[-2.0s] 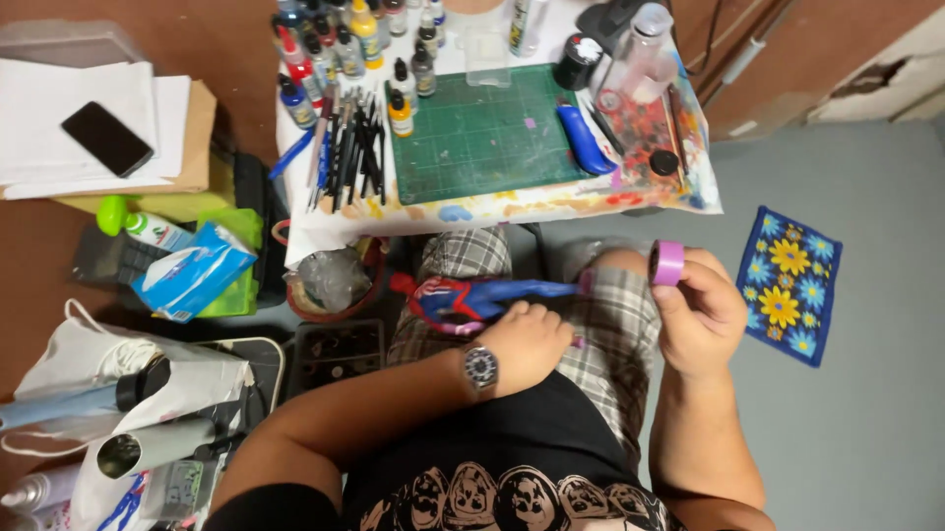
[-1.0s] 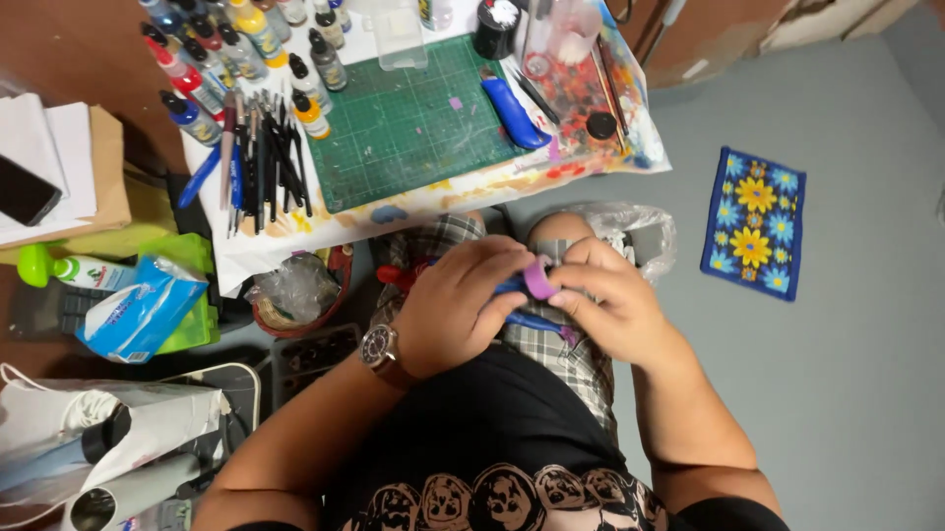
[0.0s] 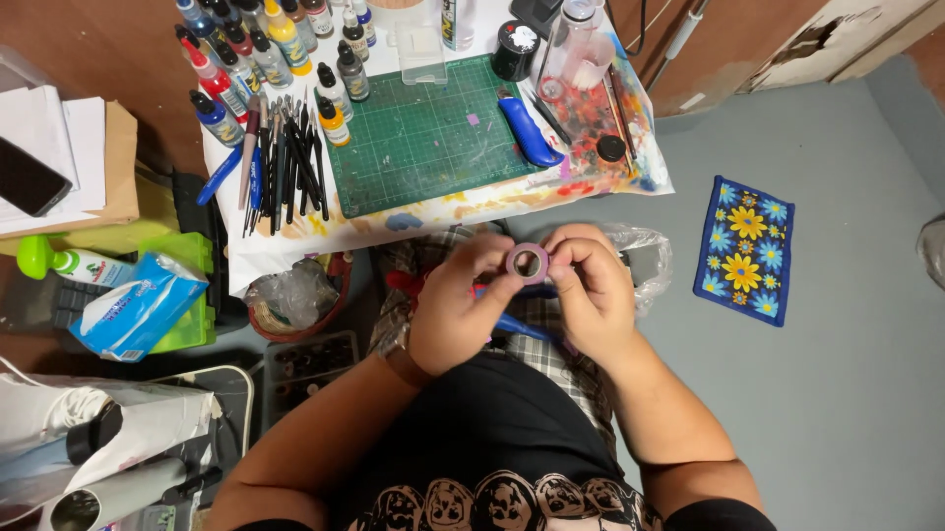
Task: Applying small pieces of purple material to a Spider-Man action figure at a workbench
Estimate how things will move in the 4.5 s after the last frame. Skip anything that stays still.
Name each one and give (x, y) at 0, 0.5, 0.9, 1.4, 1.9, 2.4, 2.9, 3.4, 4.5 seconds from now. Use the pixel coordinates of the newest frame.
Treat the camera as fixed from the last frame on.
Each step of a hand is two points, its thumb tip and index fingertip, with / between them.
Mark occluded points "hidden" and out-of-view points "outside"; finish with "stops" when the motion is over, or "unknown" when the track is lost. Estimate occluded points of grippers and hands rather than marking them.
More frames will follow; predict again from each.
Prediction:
purple tape roll: (527, 264) (503, 254) (492, 228) (427, 149) (405, 145) stops
Spider-Man action figure: (502, 316) (502, 316) (502, 316) (502, 316) (572, 274) (511, 284) (594, 341) hidden (200, 339)
small piece of purple tape: hidden (533, 251) (521, 249) (601, 271) (664, 288) (670, 291) (669, 293) (606, 289) (505, 356)
left hand: (521, 280)/(520, 244) (514, 249)/(494, 250) (498, 243)/(485, 247) (435, 159)/(420, 163) (507, 286)/(503, 280) (533, 336)/(538, 329) (528, 336)/(516, 310) (480, 325)/(460, 317) (498, 391)/(458, 373)
right hand: (553, 263)/(553, 269) (561, 247)/(562, 255) (514, 250)/(519, 238) (593, 280)/(580, 273) (671, 282)/(681, 270) (679, 292)/(687, 286) (659, 299)/(688, 270) (593, 286)/(603, 279) (506, 356)/(509, 345)

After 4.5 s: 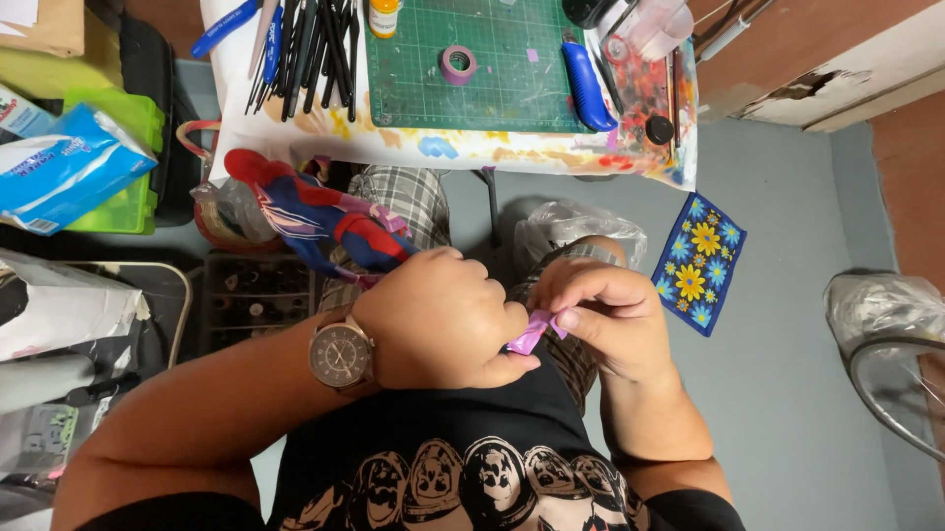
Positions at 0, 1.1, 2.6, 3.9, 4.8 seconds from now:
Spider-Man action figure: (350, 229) (355, 228) (449, 207) hidden hidden
small piece of purple tape: (551, 322) (542, 322) (516, 329) (541, 240) (534, 241)
left hand: (529, 355)/(487, 328) (522, 356)/(485, 326) (516, 334)/(485, 321) (513, 265)/(555, 244) (506, 249)/(452, 296)
right hand: (553, 322)/(556, 311) (535, 319)/(544, 311) (520, 309)/(517, 261) (565, 238)/(564, 197) (540, 253)/(539, 244)

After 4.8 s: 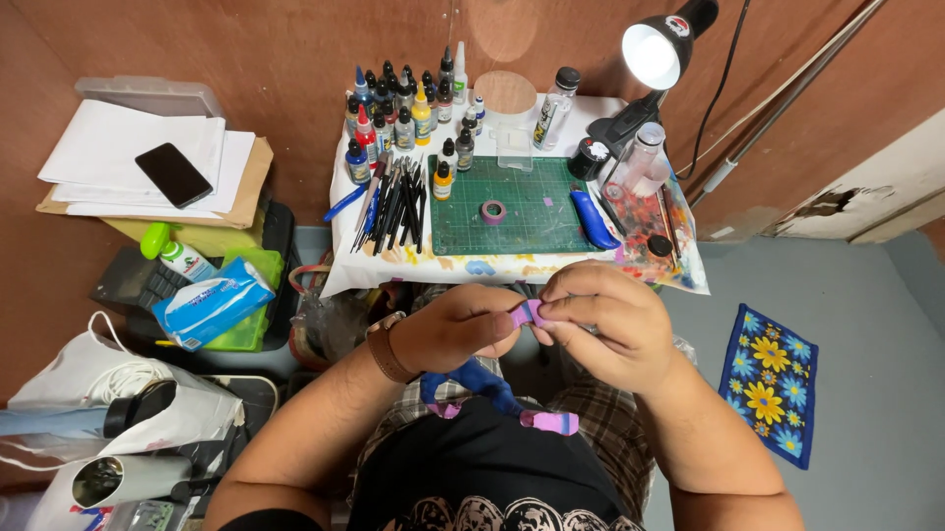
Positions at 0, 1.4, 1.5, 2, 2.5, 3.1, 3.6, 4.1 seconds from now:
Spider-Man action figure: (472, 381) (459, 394) (460, 392) (455, 391) (458, 390) (456, 380) (462, 384) (462, 374)
small piece of purple tape: (537, 311) (535, 301) (536, 295) (533, 296) (535, 295) (541, 292) (543, 307) (539, 299)
left hand: (516, 314)/(485, 355) (522, 290)/(537, 339) (521, 287)/(538, 339) (518, 287)/(535, 337) (518, 286)/(534, 336) (520, 286)/(509, 334) (528, 314)/(505, 350) (521, 299)/(504, 333)
right hand: (543, 319)/(541, 313) (550, 310)/(543, 306) (550, 305)/(545, 303) (546, 306)/(541, 305) (545, 313)/(540, 308) (550, 310)/(542, 281) (541, 316)/(541, 301) (542, 304)/(541, 288)

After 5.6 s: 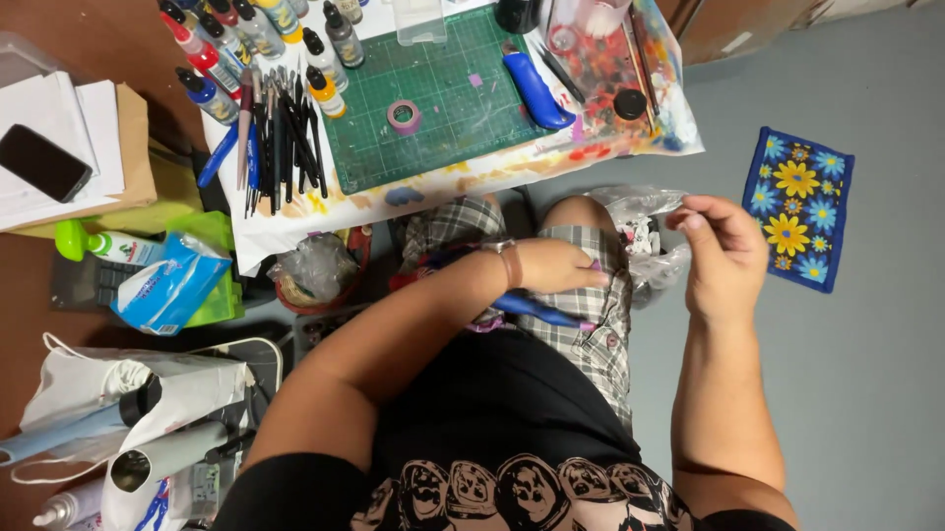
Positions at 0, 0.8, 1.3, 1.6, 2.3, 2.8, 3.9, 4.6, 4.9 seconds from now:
purple tape roll: (403, 115) (404, 111) (450, 158) (463, 169) (441, 162) (403, 118) (389, 122) stops
Spider-Man action figure: (487, 298) (474, 284) (474, 284) (474, 284) (474, 284) (474, 284) (510, 297) (492, 299) (492, 292)
small piece of purple tape: hidden hidden hidden hidden (475, 175) hidden (714, 267) (667, 286) (641, 331)
left hand: (611, 282)/(579, 289) (423, 149)/(421, 130) (467, 179)/(453, 176) (474, 181)/(454, 179) (456, 171)/(439, 184) (410, 127)/(398, 127) (568, 258)/(575, 246) (524, 241)/(534, 215) (525, 233)/(533, 210)
right hand: (687, 216)/(689, 202) (567, 205)/(564, 185) (465, 166)/(465, 151) (485, 168)/(488, 173) (472, 178)/(470, 168) (560, 215)/(545, 201) (718, 285)/(752, 251) (608, 318)/(686, 313) (606, 316)/(659, 332)

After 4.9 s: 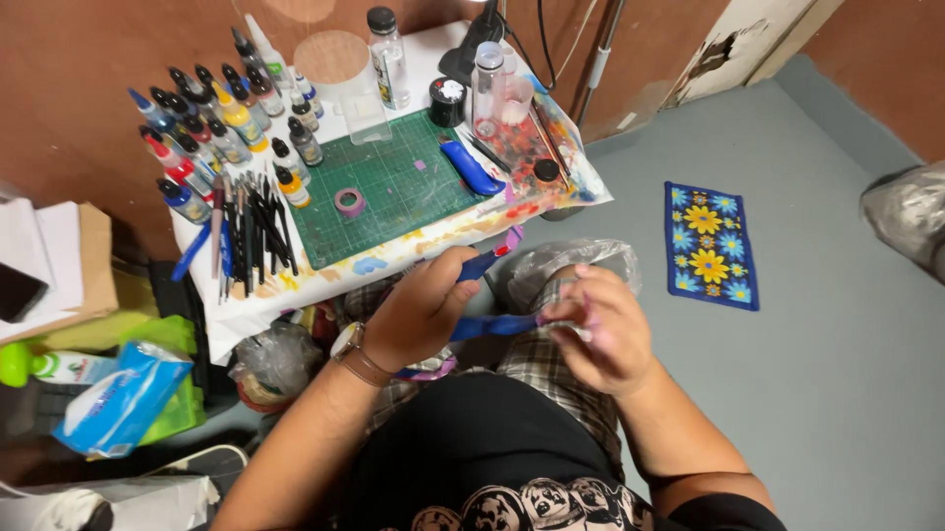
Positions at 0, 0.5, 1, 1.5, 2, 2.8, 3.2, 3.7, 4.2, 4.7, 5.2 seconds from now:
Spider-Man action figure: (458, 324) (459, 319) (468, 340) (476, 354) (455, 333) (460, 309) (456, 306) (458, 306) (476, 348) (417, 313) (365, 310)
small piece of purple tape: (582, 330) (633, 253) (611, 285) (587, 278) (578, 290) (572, 287) (595, 276) (567, 262) (607, 308) (622, 285) (626, 282)
left hand: (478, 272)/(481, 254) (453, 263)/(475, 262) (464, 285)/(489, 280) (469, 306)/(492, 299) (444, 267)/(472, 265) (419, 234)/(440, 235) (416, 231)/(440, 231) (419, 241)/(441, 238) (437, 316)/(463, 305) (506, 398)/(513, 402) (508, 440)/(521, 428)
right hand: (555, 328)/(592, 323) (638, 293)/(656, 250) (619, 283)/(625, 268) (594, 292)/(630, 227) (588, 290)/(593, 281) (580, 279)/(590, 267) (586, 279)/(601, 269) (571, 267)/(587, 241) (611, 307)/(614, 279) (624, 286)/(627, 269) (626, 283)/(628, 267)

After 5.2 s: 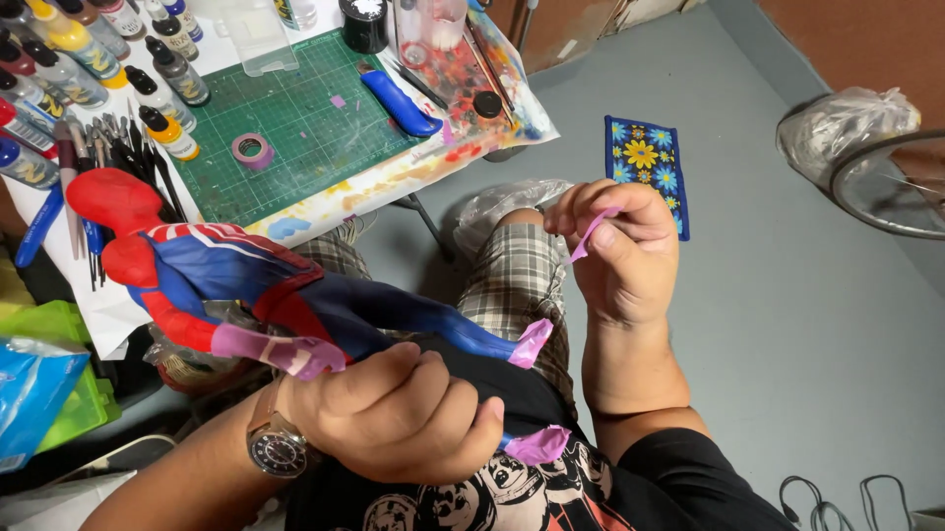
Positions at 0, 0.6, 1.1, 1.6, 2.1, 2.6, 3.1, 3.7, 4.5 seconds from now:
Spider-Man action figure: (288, 288) (292, 288) (278, 284) (269, 283) (265, 278) (261, 285) (268, 278) (266, 278) (276, 271)
small piece of purple tape: (592, 232) (587, 236) (521, 309) (507, 307) (507, 310) (495, 310) (481, 325) (504, 316) (494, 290)
left hand: (475, 420)/(489, 406) (474, 414)/(483, 399) (460, 406)/(467, 383) (449, 401)/(460, 372) (445, 400)/(458, 373) (437, 402)/(451, 379) (437, 384)/(449, 369) (435, 392)/(448, 372) (410, 334)/(424, 317)
right hand: (593, 232)/(594, 214) (590, 235)/(593, 218) (520, 298)/(519, 297) (505, 297)/(504, 298) (498, 297)/(497, 298) (490, 309)/(491, 301) (489, 314)/(477, 316) (511, 286)/(471, 256) (541, 258)/(476, 253)

